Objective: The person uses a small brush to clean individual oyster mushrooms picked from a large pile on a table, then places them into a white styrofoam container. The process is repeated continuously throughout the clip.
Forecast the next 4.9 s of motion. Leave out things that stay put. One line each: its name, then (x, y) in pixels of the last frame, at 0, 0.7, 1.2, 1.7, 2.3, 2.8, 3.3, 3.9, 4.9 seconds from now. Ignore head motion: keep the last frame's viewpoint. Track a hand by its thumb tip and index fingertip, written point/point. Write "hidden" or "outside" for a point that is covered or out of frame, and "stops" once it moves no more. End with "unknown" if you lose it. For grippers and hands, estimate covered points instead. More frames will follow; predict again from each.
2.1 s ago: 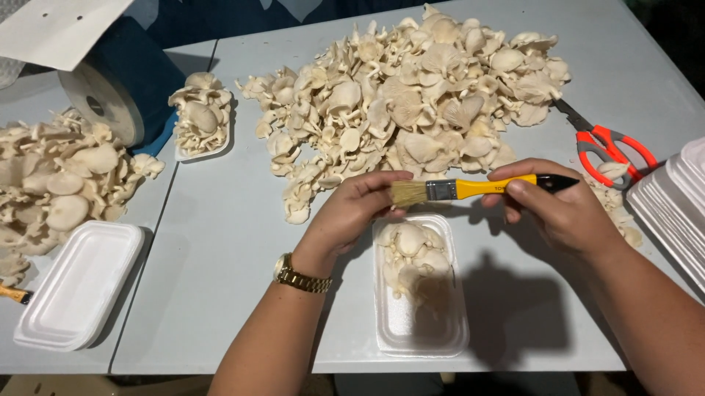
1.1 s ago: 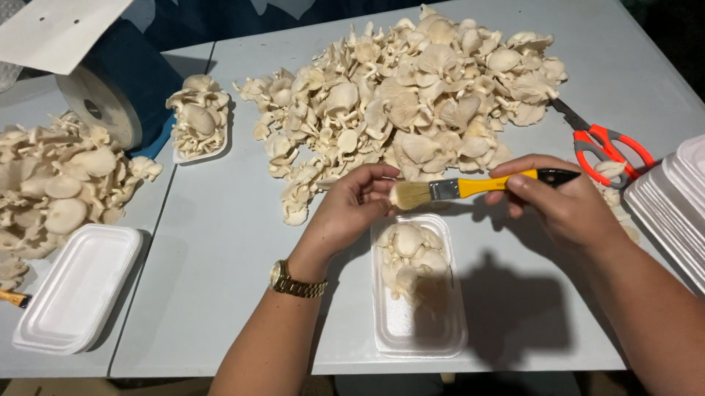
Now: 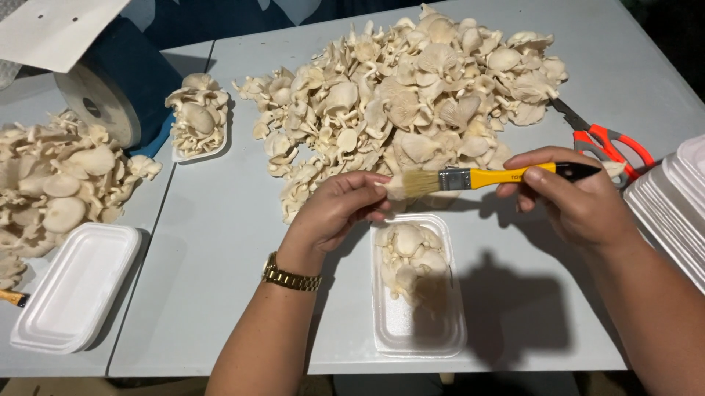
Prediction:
yellow-handled paintbrush: (498, 177) (486, 188) (508, 169) (505, 171) (498, 174) (486, 186) (486, 188) (506, 168) (495, 175)
small oyster mushroom: (393, 189) (392, 190) (414, 257) hidden hidden hidden hidden hidden hidden
small oyster mushroom: hidden hidden hidden hidden (350, 161) (384, 180) (395, 193) stops
left hand: (383, 194)/(390, 184) (382, 193)/(392, 183) (411, 257)/(421, 258) (352, 179)/(357, 179) (346, 168)/(348, 168) (376, 187)/(382, 184) (399, 216)/(397, 195) (392, 205)/(393, 203) (392, 198)/(396, 187)
right hand: (527, 172)/(507, 166) (518, 186)/(498, 177) (537, 164)/(517, 159) (531, 164)/(513, 159) (525, 168)/(505, 164) (519, 184)/(498, 175) (518, 180)/(497, 175) (537, 162)/(516, 157) (522, 171)/(502, 165)

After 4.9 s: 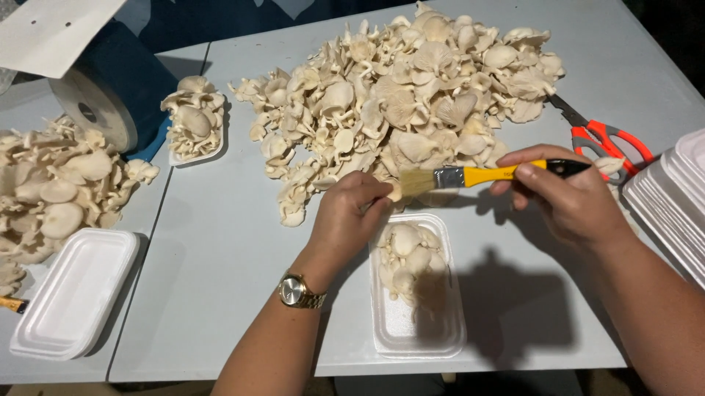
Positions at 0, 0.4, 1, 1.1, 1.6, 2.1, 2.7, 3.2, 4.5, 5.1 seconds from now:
yellow-handled paintbrush: (491, 174) (478, 185) (493, 176) (496, 174) (493, 176) (493, 176) (493, 177) (497, 174) (494, 174) (484, 190)
small oyster mushroom: (394, 191) (387, 196) (383, 200) (376, 211) hidden hidden hidden hidden hidden hidden
small oyster mushroom: hidden hidden hidden hidden hidden hidden hidden hidden (314, 157) (391, 209)
left hand: (388, 199)/(393, 188) (385, 205)/(388, 203) (376, 206)/(378, 206) (366, 213)/(368, 213) (368, 257)/(371, 264) (372, 252)/(376, 267) (368, 251)/(372, 255) (286, 202)/(301, 203) (305, 166)/(305, 168) (397, 209)/(387, 214)
right hand: (519, 170)/(499, 164) (502, 180)/(485, 177) (517, 171)/(499, 167) (521, 168)/(503, 165) (515, 172)/(497, 168) (514, 172)/(498, 167) (515, 171)/(498, 168) (520, 170)/(503, 166) (516, 171)/(499, 166) (518, 181)/(494, 176)

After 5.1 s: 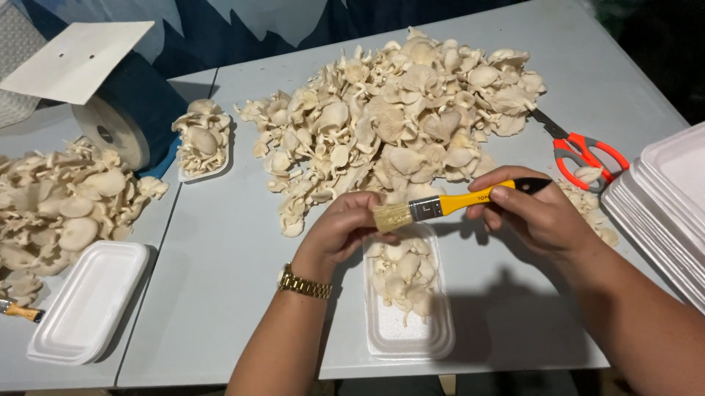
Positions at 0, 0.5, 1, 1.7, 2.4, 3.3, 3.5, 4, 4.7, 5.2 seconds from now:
yellow-handled paintbrush: (465, 200) (465, 198) (483, 176) (473, 182) (472, 184) (464, 200) (464, 199) (480, 180) (466, 194) (470, 192)
small oyster mushroom: (380, 219) (379, 216) (380, 200) (378, 198) (379, 202) (381, 196) (376, 203) (381, 194) (380, 214) (376, 204)
left hand: (385, 218)/(376, 224) (383, 234)/(392, 206) (378, 216)/(379, 194) (378, 216)/(380, 191) (383, 220)/(386, 193) (378, 215)/(383, 188) (386, 223)/(393, 204) (379, 214)/(384, 203) (387, 229)/(398, 214) (383, 225)/(391, 201)
right hand: (495, 192)/(474, 187) (494, 189)/(476, 184) (512, 172)/(493, 166) (496, 177)/(481, 174) (496, 179)/(480, 173) (484, 200)/(468, 193) (485, 199)/(469, 190) (500, 179)/(485, 172) (489, 190)/(474, 186) (496, 191)/(479, 183)

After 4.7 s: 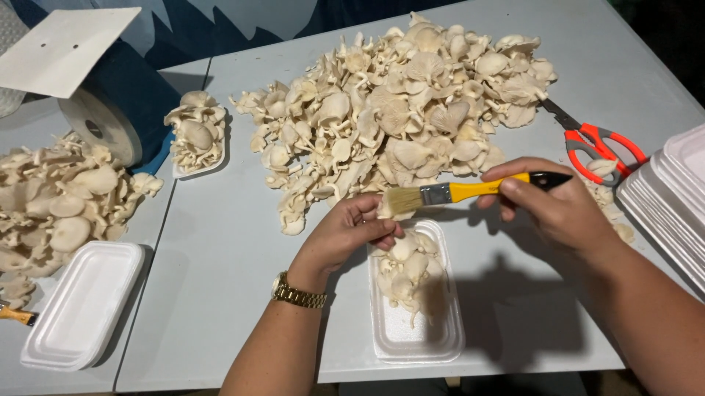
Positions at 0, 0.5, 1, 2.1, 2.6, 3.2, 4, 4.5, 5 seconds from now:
yellow-handled paintbrush: (477, 188) (482, 187) (484, 185) (504, 170) (465, 201) (507, 161) stops
small oyster mushroom: (387, 210) (382, 200) (383, 199) (382, 197) (375, 204) (384, 200) (392, 250) stops
left hand: (394, 226)/(405, 210) (389, 222)/(397, 196) (388, 221)/(395, 196) (385, 207)/(396, 191) (382, 205)/(391, 180) (373, 209)/(379, 188) (390, 265)/(383, 252) (397, 268)/(396, 243) (382, 262)/(390, 251)
right hand: (503, 184)/(485, 179) (510, 185)/(492, 177) (509, 179)/(491, 176) (530, 166)/(514, 162) (492, 200)/(470, 191) (534, 155)/(517, 150) (530, 157)/(514, 156) stops

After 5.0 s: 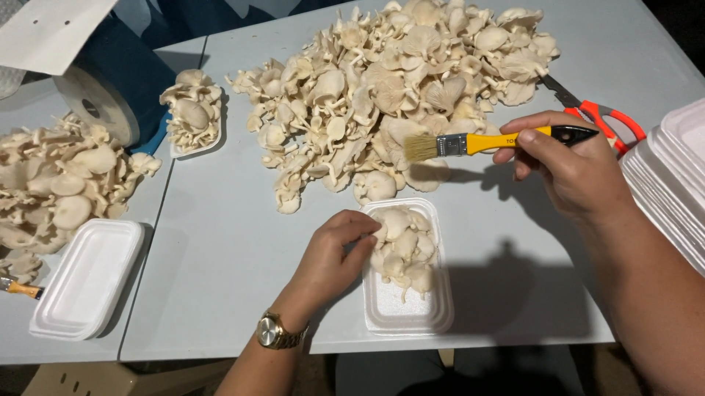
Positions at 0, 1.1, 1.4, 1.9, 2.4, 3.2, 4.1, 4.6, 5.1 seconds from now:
yellow-handled paintbrush: (496, 141) (495, 152) (493, 153) (507, 141) (477, 159) (478, 155) (483, 150) (462, 171) (468, 164)
small oyster mushroom: hidden hidden (345, 31) (356, 125) (383, 176) (378, 170) (380, 173) (381, 172) (376, 167)
left hand: (373, 238)/(381, 227) (339, 36)/(342, 13) (335, 48)/(347, 49) (346, 133)/(346, 129) (375, 184)/(372, 174) (367, 176)/(367, 168) (371, 182)/(370, 169) (375, 190)/(374, 171) (378, 180)/(381, 174)
right hand: (520, 133)/(503, 132) (513, 152)/(499, 146) (511, 154)/(497, 149) (530, 136)/(515, 130) (501, 155)/(482, 149) (501, 151)/(484, 147) (506, 144)/(489, 143) (482, 166)/(467, 162) (493, 157)/(477, 155)

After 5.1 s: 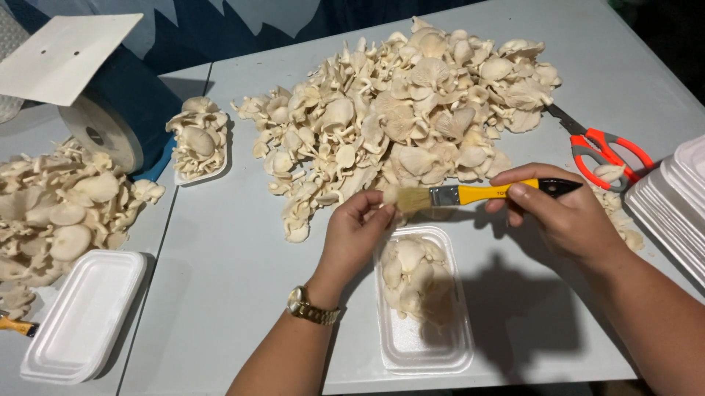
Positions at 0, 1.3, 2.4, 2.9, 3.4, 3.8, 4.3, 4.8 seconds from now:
yellow-handled paintbrush: (486, 192) (486, 199) (509, 176) (517, 172) (507, 185) (518, 172) (501, 180) (478, 197)
small oyster mushroom: (391, 196) (393, 202) (408, 272) hidden hidden hidden hidden hidden
small oyster mushroom: hidden hidden hidden hidden hidden (363, 93) (396, 192) (397, 219)
left hand: (394, 209)/(396, 202) (390, 211)/(395, 209) (405, 272)/(403, 289) (340, 88)/(345, 84) (346, 58)/(357, 61) (353, 92)/(354, 95) (395, 210)/(386, 187) (399, 228)/(402, 199)
right hand: (512, 187)/(494, 184) (513, 195)/(494, 189) (537, 169)/(517, 165) (535, 171)/(520, 163) (526, 189)/(510, 180) (536, 170)/(521, 165) (523, 177)/(506, 173) (499, 189)/(483, 189)

